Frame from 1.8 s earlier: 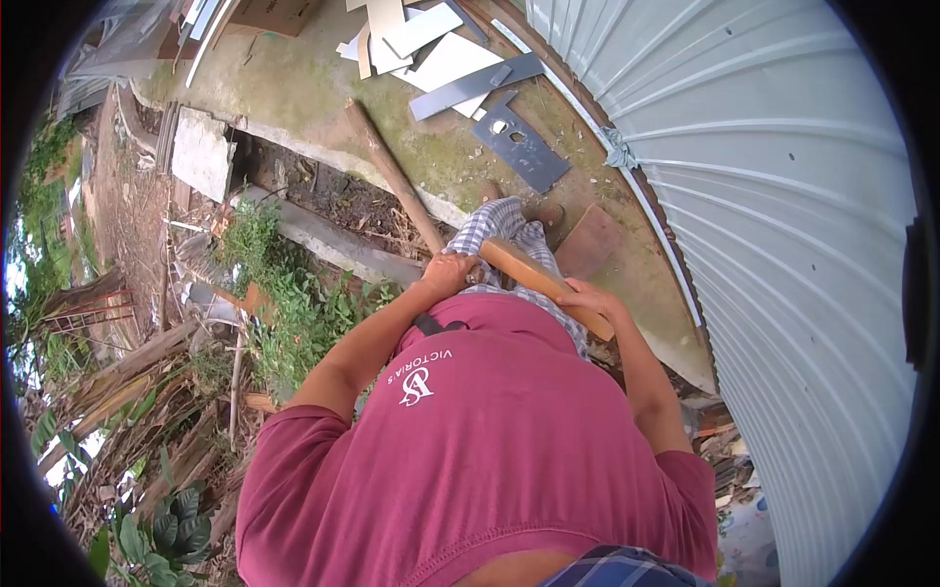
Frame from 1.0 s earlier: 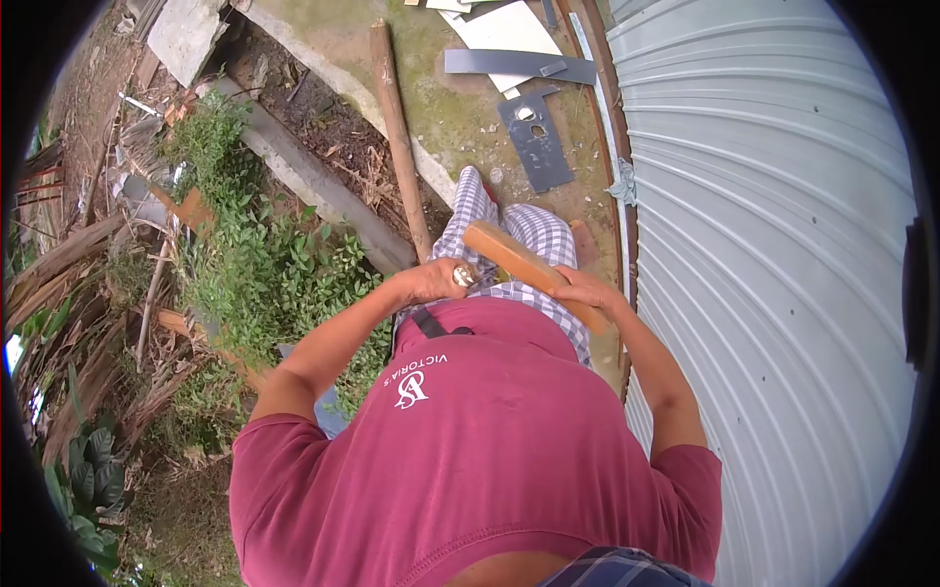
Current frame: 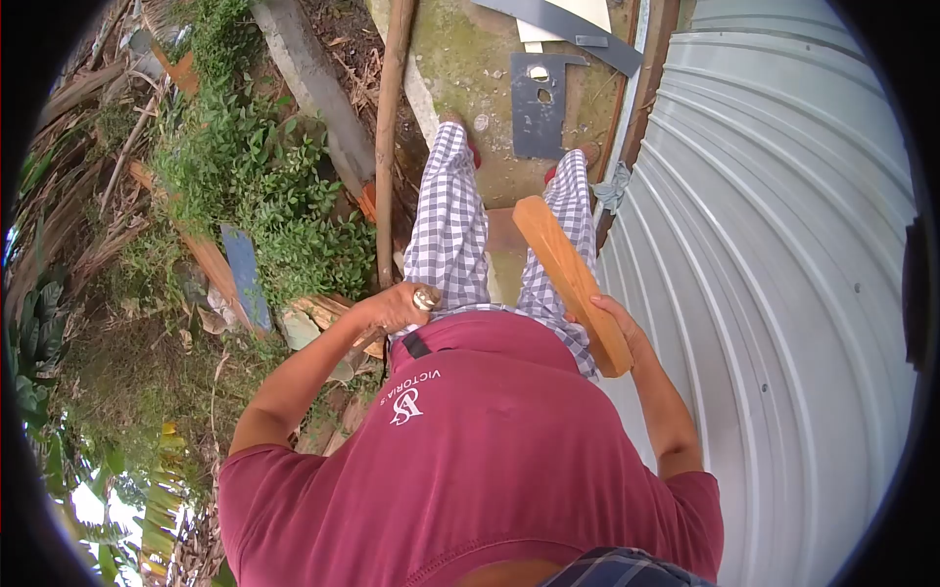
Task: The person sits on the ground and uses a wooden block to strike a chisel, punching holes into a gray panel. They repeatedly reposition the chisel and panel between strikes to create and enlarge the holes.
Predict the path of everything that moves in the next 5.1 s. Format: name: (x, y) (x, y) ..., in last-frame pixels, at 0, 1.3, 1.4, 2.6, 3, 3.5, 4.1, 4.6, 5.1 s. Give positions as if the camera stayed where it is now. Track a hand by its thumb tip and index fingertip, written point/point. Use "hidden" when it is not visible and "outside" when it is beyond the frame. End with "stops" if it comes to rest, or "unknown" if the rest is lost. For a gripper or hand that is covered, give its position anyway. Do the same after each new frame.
wooden block: (574, 283) (576, 85) (582, 72) (561, 128) (538, 132) (508, 141) (511, 141) (515, 151) (514, 153)
chisel with wooden handle: (425, 299) hidden hidden (507, 159) (504, 164) (473, 154) (447, 125) (454, 120) (461, 119)
gray panel with two holes: (539, 104) (539, 104) (539, 104) (533, 128) (521, 134) (491, 154) stops
left hand: (431, 320)/(433, 310) (478, 91)/(467, 85) (476, 92)/(465, 86) (516, 140)/(512, 138) (512, 146)/(508, 145) (468, 135)/(463, 135) (450, 116)/(445, 115) (457, 111)/(450, 110) (463, 111)/(458, 110)
right hand: (595, 293)/(571, 297) (562, 78)/(578, 71) (563, 59)/(576, 49) (553, 134)/(565, 128) (532, 141)/(546, 131) (507, 148)/(518, 136) (507, 146)/(520, 140) (507, 165)/(525, 147) (507, 166)/(525, 148)

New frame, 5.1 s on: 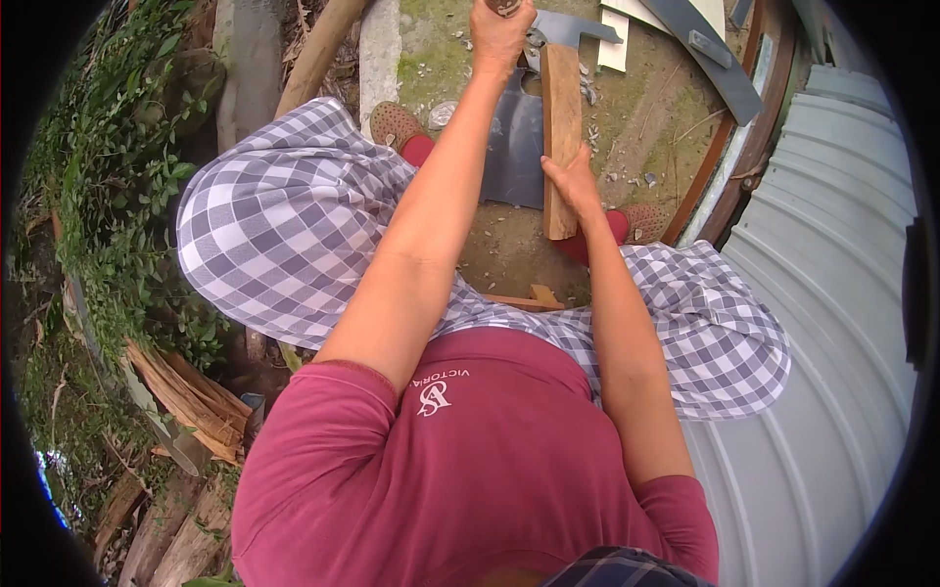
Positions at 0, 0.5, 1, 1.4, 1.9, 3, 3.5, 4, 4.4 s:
wooden block: (561, 139) (559, 140) outside (642, 43) (584, 46) (650, 98) (641, 89) (584, 19) outside
chisel with wooden handle: (508, 19) (504, 20) (507, 24) (502, 23) (496, 24) (483, 30) stops
left hand: (524, 2)/outside (523, 8)/(513, 6) (532, 17)/(510, 8) (527, 18)/(510, 14) (519, 16)/(503, 10) (492, 12)/(487, 20) (508, 17)/(499, 19) stops
right hand: (543, 159)/(578, 140) (542, 160)/(576, 139) outside outside (562, 59)/outside (643, 108)/(674, 78) (632, 107)/(664, 71) outside unknown

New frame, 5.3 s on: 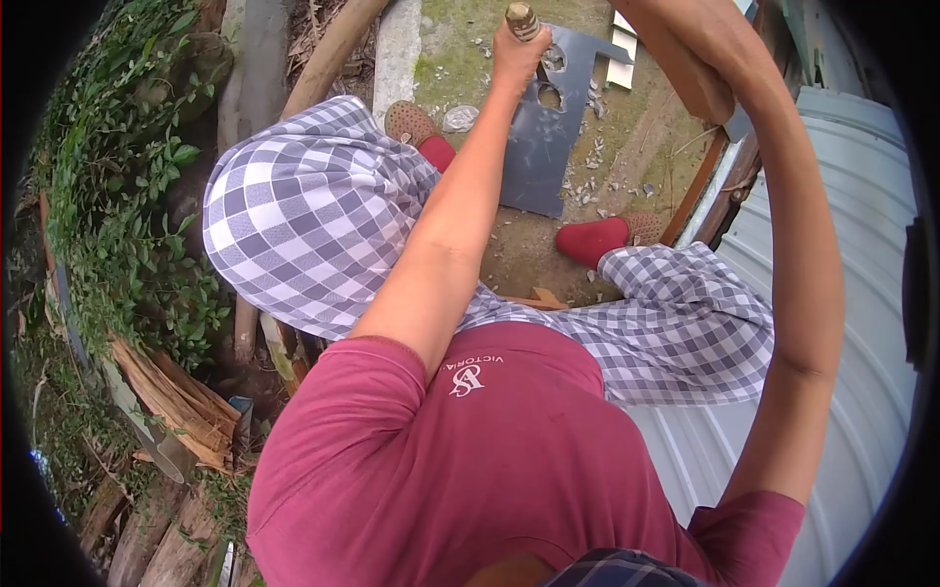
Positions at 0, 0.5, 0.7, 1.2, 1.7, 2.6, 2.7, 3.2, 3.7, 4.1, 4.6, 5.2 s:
wooden block: (676, 51) (589, 54) (645, 87) (681, 130) (672, 120) (679, 129) stops
chisel with wooden handle: (527, 35) (521, 31) (507, 41) (473, 59) (550, 57) (519, 52) (517, 49) (522, 51) (518, 38) (541, 20) (564, 23) (588, 40)
left hand: (548, 29)/(538, 25) (547, 28)/(534, 18) (516, 23)/(501, 21) (454, 41)/(446, 44) (565, 47)/(546, 38) (550, 38)/(518, 29) (543, 35)/(511, 26) (552, 41)/(510, 26) (546, 22)/(516, 15) (573, 17)/(546, 1) (582, 30)/(573, 13) (603, 48)/(601, 28)
right hand: outside (575, 75)/(589, 6) (638, 100)/(661, 37) (683, 154)/(702, 119) (678, 145)/(696, 111) (684, 149)/(696, 115) (687, 151)/(700, 117) stops

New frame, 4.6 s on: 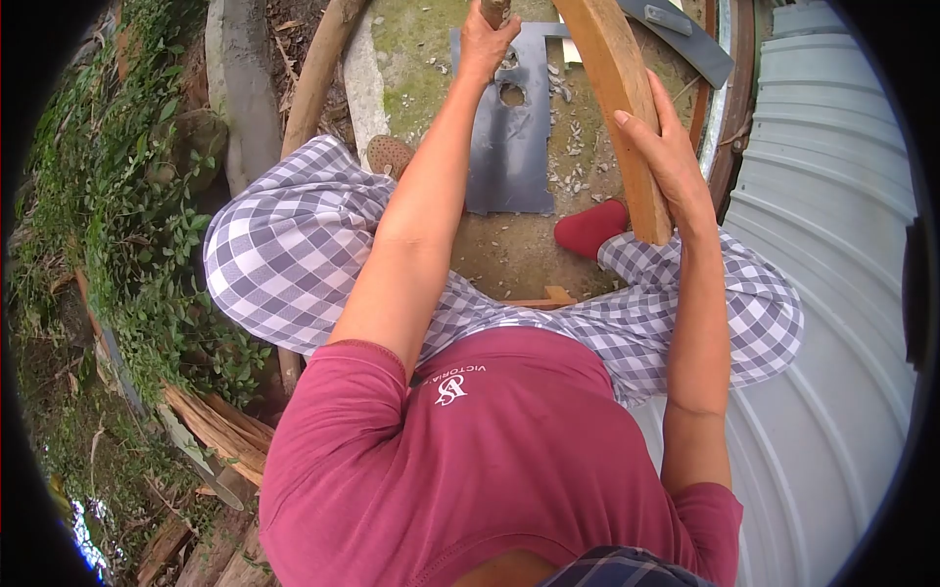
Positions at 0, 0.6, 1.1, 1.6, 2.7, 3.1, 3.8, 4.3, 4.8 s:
wooden block: (619, 92) (619, 92) (567, 74) (581, 74) (634, 66) (597, 82) (618, 99) stops
chisel with wooden handle: (495, 22) (522, 30) (522, 39) (521, 35) (505, 29) (494, 30) (403, 73) (418, 53) (423, 48)
left hand: (514, 23)/(500, 8) (538, 33)/(530, 14) (548, 45)/(535, 21) (546, 45)/(536, 22) (523, 37)/(517, 25) (516, 34)/(504, 25) (394, 45)/(372, 50) (418, 28)/(388, 30) (430, 23)/(390, 25)

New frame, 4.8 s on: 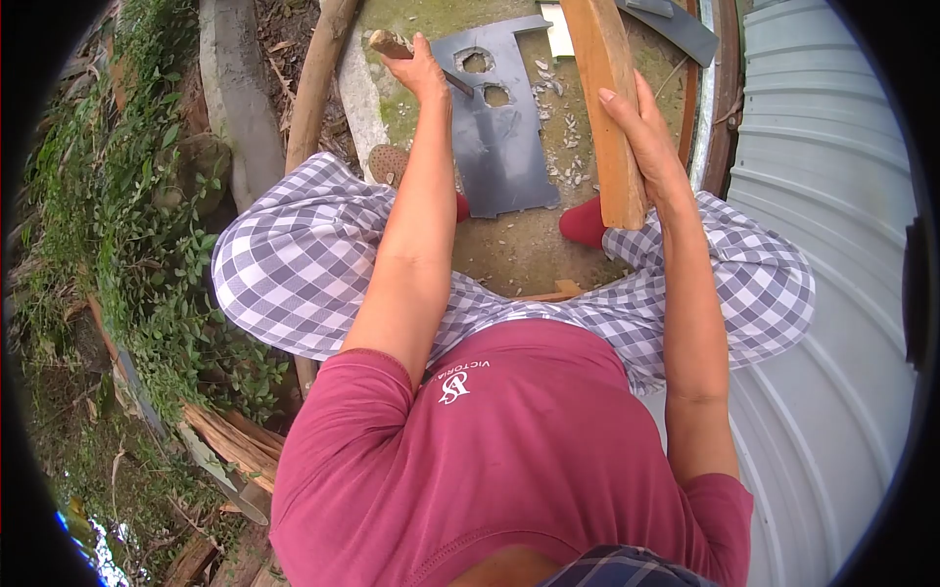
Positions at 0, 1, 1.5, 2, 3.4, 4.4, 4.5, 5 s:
wooden block: (608, 92) (500, 24) outside hidden (645, 97) (632, 92) (633, 91) outside
right hand: (607, 92)/(624, 71) outside (171, 41)/outside unknown

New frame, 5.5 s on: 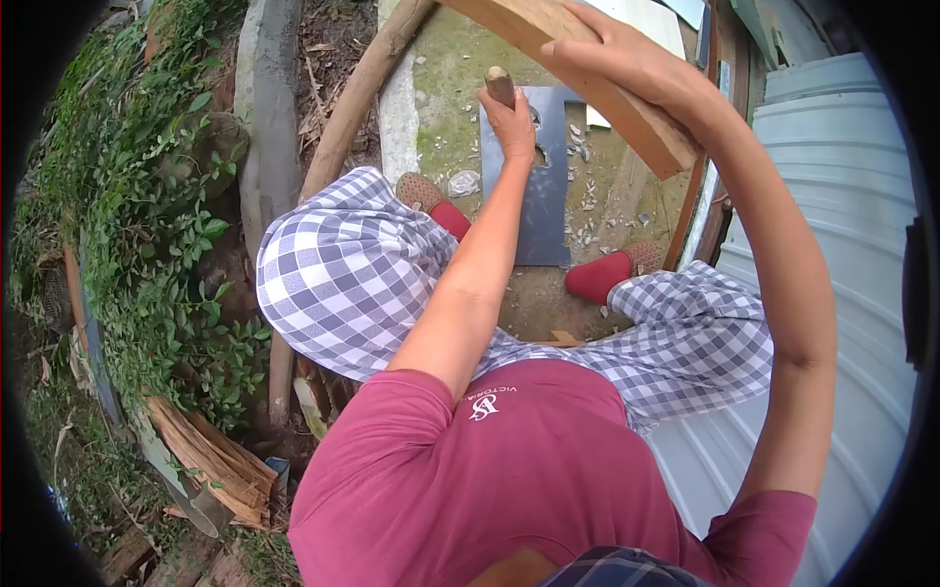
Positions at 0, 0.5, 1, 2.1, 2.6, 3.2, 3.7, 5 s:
wooden block: (580, 66) (601, 79) (616, 103) (700, 207) (687, 201) (682, 199) (683, 202) (721, 193)
chisel with wooden handle: (505, 101) (511, 101) (494, 96) (446, 165) (461, 125) (480, 113) (498, 97) (528, 90)
left hand: (519, 88)/(493, 84) (527, 92)/(502, 85) (515, 89)/(483, 81) (422, 151)/(421, 159) (451, 107)/(433, 108) (481, 100)/(450, 94) (512, 86)/(482, 75) (549, 95)/(527, 80)
right hand: (552, 57)/(557, 19) (555, 49)/(559, 7) (610, 122)/(616, 78) (715, 210)/(702, 181) (703, 203)/(694, 175) (696, 203)/(690, 177) (697, 205)/(690, 180) (722, 145)/(719, 93)

